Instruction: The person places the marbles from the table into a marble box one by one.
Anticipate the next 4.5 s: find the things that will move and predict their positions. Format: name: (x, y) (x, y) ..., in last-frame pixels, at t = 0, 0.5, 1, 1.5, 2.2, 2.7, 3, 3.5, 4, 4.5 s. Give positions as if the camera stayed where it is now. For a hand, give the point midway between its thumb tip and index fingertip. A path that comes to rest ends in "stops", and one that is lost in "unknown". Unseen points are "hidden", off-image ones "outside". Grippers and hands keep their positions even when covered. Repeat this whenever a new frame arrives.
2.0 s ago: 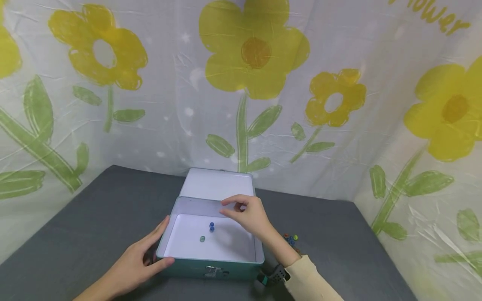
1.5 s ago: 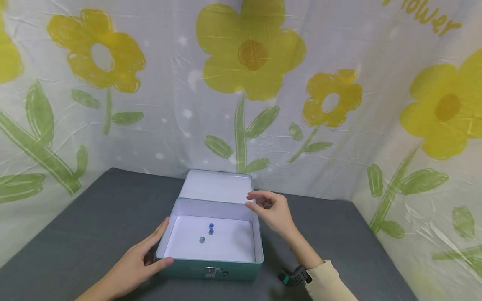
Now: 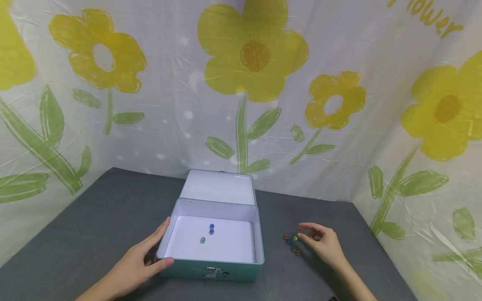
yellow-green glass marble: (295, 238) (295, 238) (295, 238) (298, 236) (295, 219) (286, 209) (279, 206) (265, 203) (252, 201) (237, 206)
right hand: (293, 230) (290, 238) (291, 238) (292, 237) (290, 220) (281, 210) (274, 207) (260, 203) (246, 200) (230, 205)

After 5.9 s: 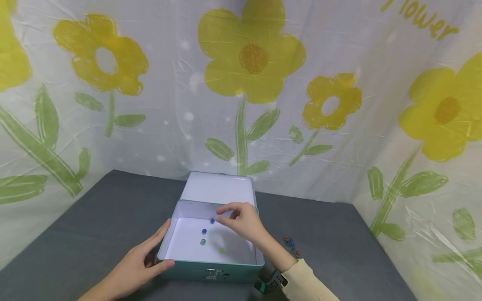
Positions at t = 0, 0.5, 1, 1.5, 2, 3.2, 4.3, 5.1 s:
blue glass marble: (291, 243) (291, 243) (291, 243) (291, 243) (291, 243) (291, 243) (290, 243) (294, 224)
right hand: (212, 216) (218, 211) (239, 209) (263, 210) (279, 215) (290, 242) (286, 245) (290, 224)

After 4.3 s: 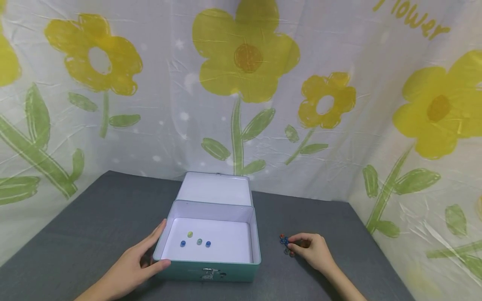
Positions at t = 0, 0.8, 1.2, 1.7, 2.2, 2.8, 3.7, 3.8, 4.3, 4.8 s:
blue glass marble: (286, 242) (290, 222) (280, 209) (265, 204) (246, 202) (222, 206) (202, 236) stops
right hand: (283, 244) (286, 222) (277, 210) (261, 204) (244, 203) (220, 206) (210, 212) (211, 211) (235, 210) (264, 216)

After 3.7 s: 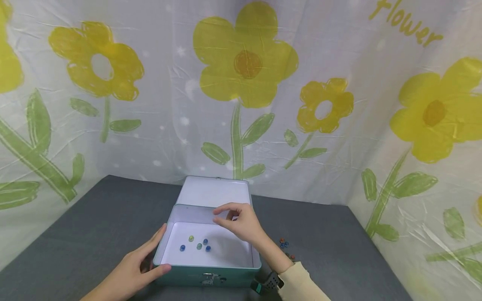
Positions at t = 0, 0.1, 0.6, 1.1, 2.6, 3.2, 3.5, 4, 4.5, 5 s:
red glass marble: (292, 258) (292, 258) (292, 258) (292, 258) (292, 255) (293, 248) (291, 238) (274, 226) (257, 217) (240, 213)
right hand: (210, 216) (211, 215) (236, 214) (264, 221) (287, 255) (288, 249) (286, 239) (269, 227) (253, 219) (237, 214)

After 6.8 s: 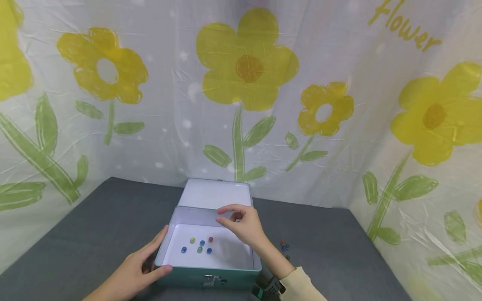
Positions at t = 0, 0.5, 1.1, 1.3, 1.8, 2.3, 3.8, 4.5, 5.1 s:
blue glass marble: (284, 248) (284, 248) (284, 248) (284, 248) (284, 248) (284, 248) (284, 248) (281, 244) (282, 226)
right hand: (213, 215) (221, 217) (247, 221) (257, 223) (276, 230) (285, 239) (280, 250) (276, 244) (277, 228)

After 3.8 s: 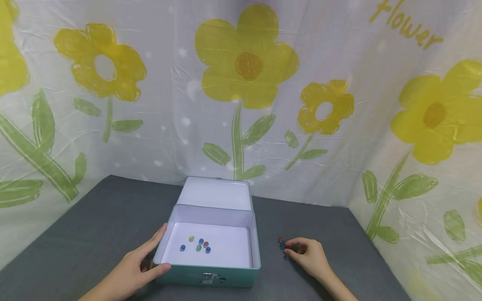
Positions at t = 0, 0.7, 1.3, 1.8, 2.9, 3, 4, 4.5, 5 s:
blue glass marble: (282, 247) (280, 243) (281, 225) (264, 218) (225, 212) (223, 212) (209, 239) stops
right hand: (279, 248) (275, 243) (277, 227) (260, 219) (224, 213) (222, 213) (213, 214) (215, 214) (238, 216)

